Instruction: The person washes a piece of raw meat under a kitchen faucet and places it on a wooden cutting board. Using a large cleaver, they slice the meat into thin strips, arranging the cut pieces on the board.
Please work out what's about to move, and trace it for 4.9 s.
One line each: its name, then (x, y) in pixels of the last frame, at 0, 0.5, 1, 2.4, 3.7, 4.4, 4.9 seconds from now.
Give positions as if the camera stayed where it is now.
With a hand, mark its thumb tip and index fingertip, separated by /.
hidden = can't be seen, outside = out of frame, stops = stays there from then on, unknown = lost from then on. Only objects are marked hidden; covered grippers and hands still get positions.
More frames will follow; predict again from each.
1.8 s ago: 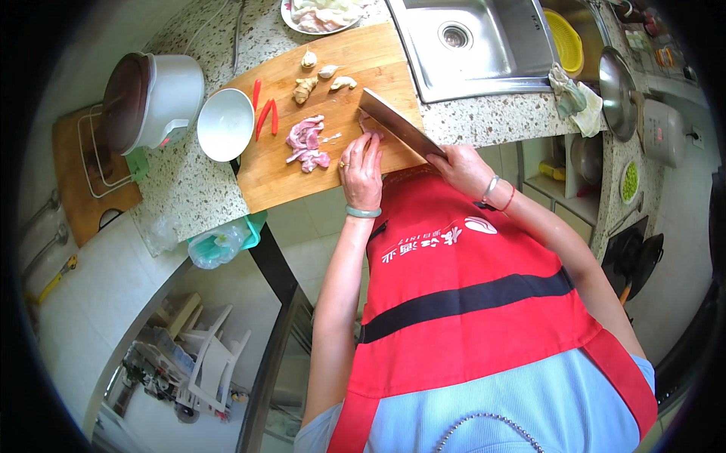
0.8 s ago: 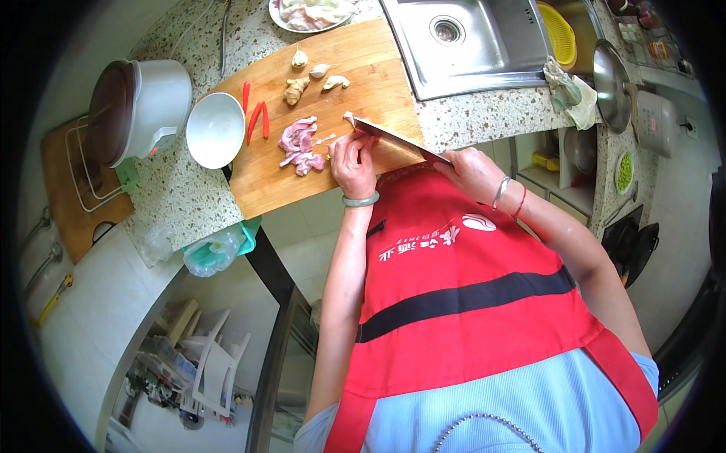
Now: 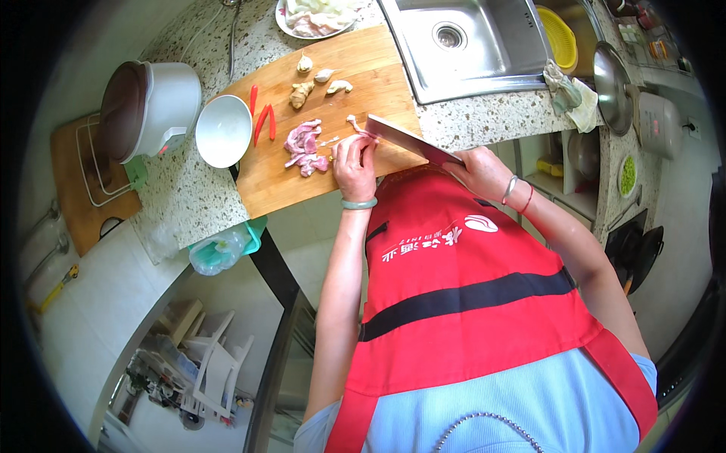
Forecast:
large steel cleaver: (406, 140) (395, 147) (402, 138) (389, 138) (385, 147) (390, 147) (383, 150)
left hand: (371, 143)/(368, 142) (314, 140)/(305, 144) (342, 132)/(340, 127) (359, 144)/(356, 142) (356, 143)/(353, 142) (357, 143)/(355, 143) (335, 159)/(333, 153)
right hand: (447, 167)/(458, 169) (437, 170)/(449, 172) (437, 170)/(449, 175) (424, 170)/(433, 173) (416, 181)/(426, 186) stops

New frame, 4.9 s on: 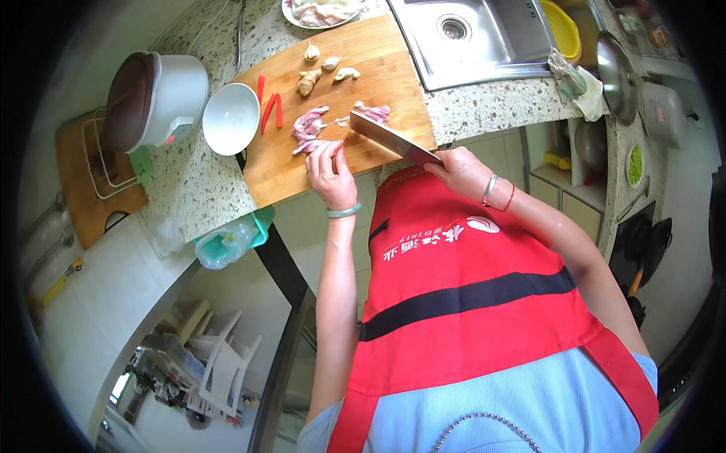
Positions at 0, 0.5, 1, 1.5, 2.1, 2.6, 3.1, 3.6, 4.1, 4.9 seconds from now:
large steel cleaver: (390, 138) (422, 114) (408, 118) (404, 124) (384, 121) (403, 129) (394, 120) (385, 125) (393, 125) (393, 131)
raw pink meat strips: (372, 112) (376, 117) (374, 126) (375, 123) (375, 133) stops
left hand: (342, 147)/(340, 141) (374, 126)/(375, 109) (382, 126)/(364, 115) (381, 119)/(375, 116) (376, 121)/(374, 112) (377, 125)/(373, 122) (379, 122)/(376, 120) (378, 125)/(374, 124) stops
right hand: (429, 165)/(437, 169) (453, 149)/(459, 155) (442, 149)/(453, 155) (449, 148)/(460, 151) (441, 142)/(442, 139) (456, 154)/(459, 154) (444, 145)/(446, 144) (436, 149)/(437, 147) (443, 153)/(449, 155) (438, 155)/(447, 156)

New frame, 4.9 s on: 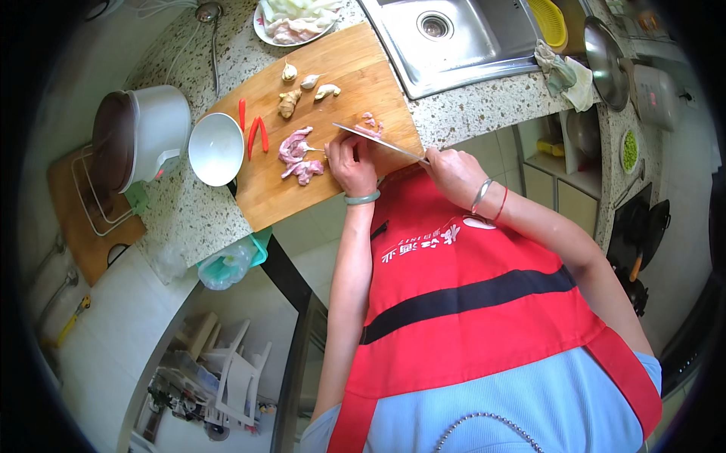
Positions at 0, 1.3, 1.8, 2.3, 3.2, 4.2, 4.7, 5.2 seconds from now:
large steel cleaver: (380, 143) (381, 135) (360, 138) (379, 145) (380, 149) (365, 139) (386, 139) (384, 151)
right hand: (427, 164)/(436, 163) (424, 158)/(433, 160) (415, 161)/(416, 160) (426, 169)/(435, 169) (429, 172)/(435, 173) (412, 167)/(421, 170) (424, 169)/(437, 168) (423, 175)/(435, 170)

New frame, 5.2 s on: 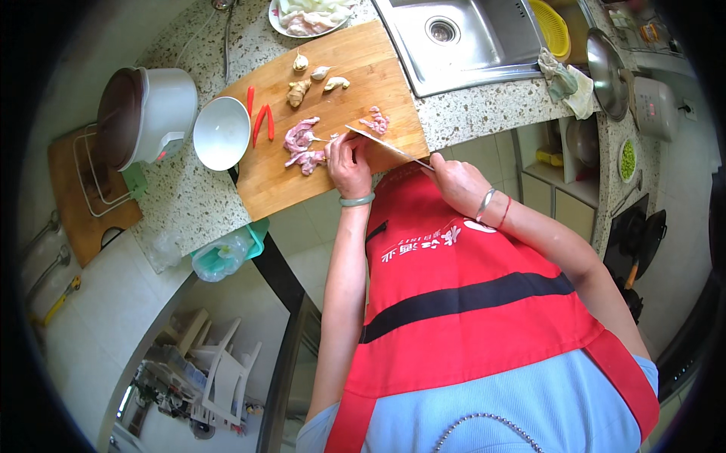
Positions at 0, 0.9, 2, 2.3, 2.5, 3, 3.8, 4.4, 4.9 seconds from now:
large steel cleaver: (388, 146) (392, 149) (391, 150) (393, 155) (379, 148) (401, 133) (392, 138) (369, 135) (392, 143)
right hand: (426, 171)/(438, 168) (427, 174)/(442, 172) (429, 175)/(444, 173) (431, 178)/(444, 175) (418, 172)/(431, 170) (433, 162)/(446, 165) (429, 165)/(443, 163) (406, 158)/(422, 159) (428, 169)/(442, 169)

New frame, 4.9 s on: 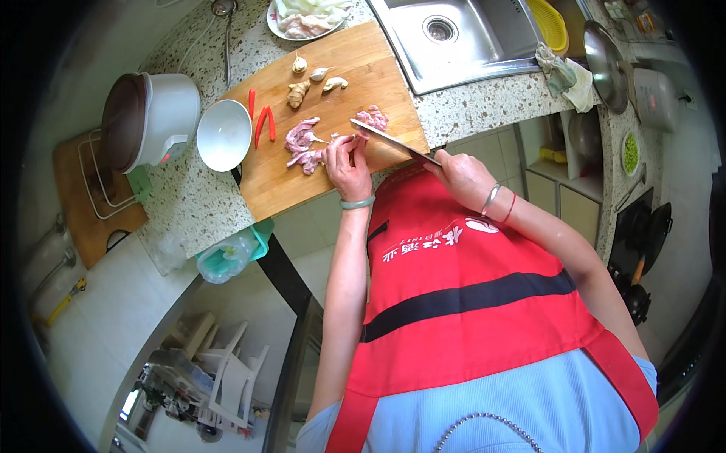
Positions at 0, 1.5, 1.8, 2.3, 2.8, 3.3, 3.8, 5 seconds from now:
large steel cleaver: (392, 142) (386, 150) (370, 140) (386, 150) (373, 142) (394, 137) stops
right hand: (428, 167)/(443, 166) (420, 172)/(436, 173) (407, 162)/(424, 166) (422, 173)/(437, 174) (406, 168)/(422, 173) (427, 167)/(442, 170) (425, 168)/(439, 165) (426, 171)/(443, 173)

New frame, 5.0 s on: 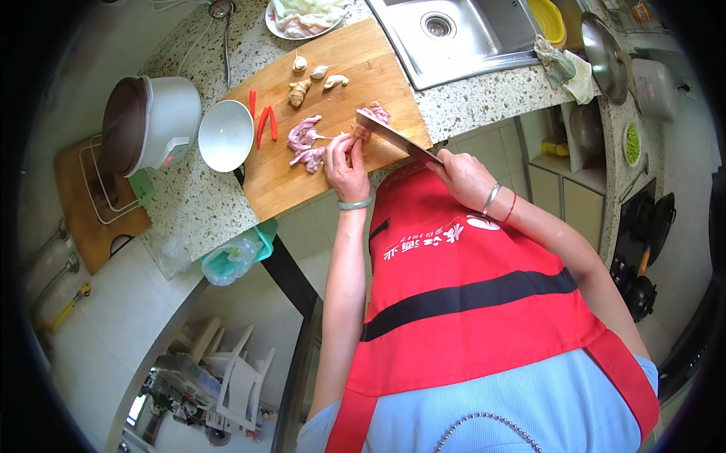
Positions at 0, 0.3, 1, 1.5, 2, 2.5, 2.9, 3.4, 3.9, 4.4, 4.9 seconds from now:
large steel cleaver: (396, 137) (392, 148) (400, 148) (391, 150) (393, 148) (390, 146) (377, 142) (391, 133) (390, 150) (397, 152) (379, 152)
raw pink meat strips: (358, 135) (356, 139) (357, 135) (355, 142) (356, 141) (352, 142) (355, 145) (352, 144) (351, 144) (372, 116) (372, 116)
left hand: (360, 141)/(354, 141) (360, 142)/(356, 143) (360, 143)/(356, 143) (357, 147)/(357, 146) (359, 144)/(356, 146) (356, 145)/(353, 144) (359, 147)/(359, 146) (355, 145)/(347, 142) (357, 146)/(354, 147) (357, 146)/(355, 148) (324, 161)/(316, 156)
right hand: (430, 166)/(447, 168) (426, 173)/(442, 174) (432, 172)/(447, 174) (424, 175)/(440, 177) (424, 172)/(438, 175) (425, 174)/(441, 176) (410, 167)/(426, 169) (429, 159)/(441, 160) (426, 174)/(441, 176) (426, 176)/(436, 182) (417, 175)/(433, 177)

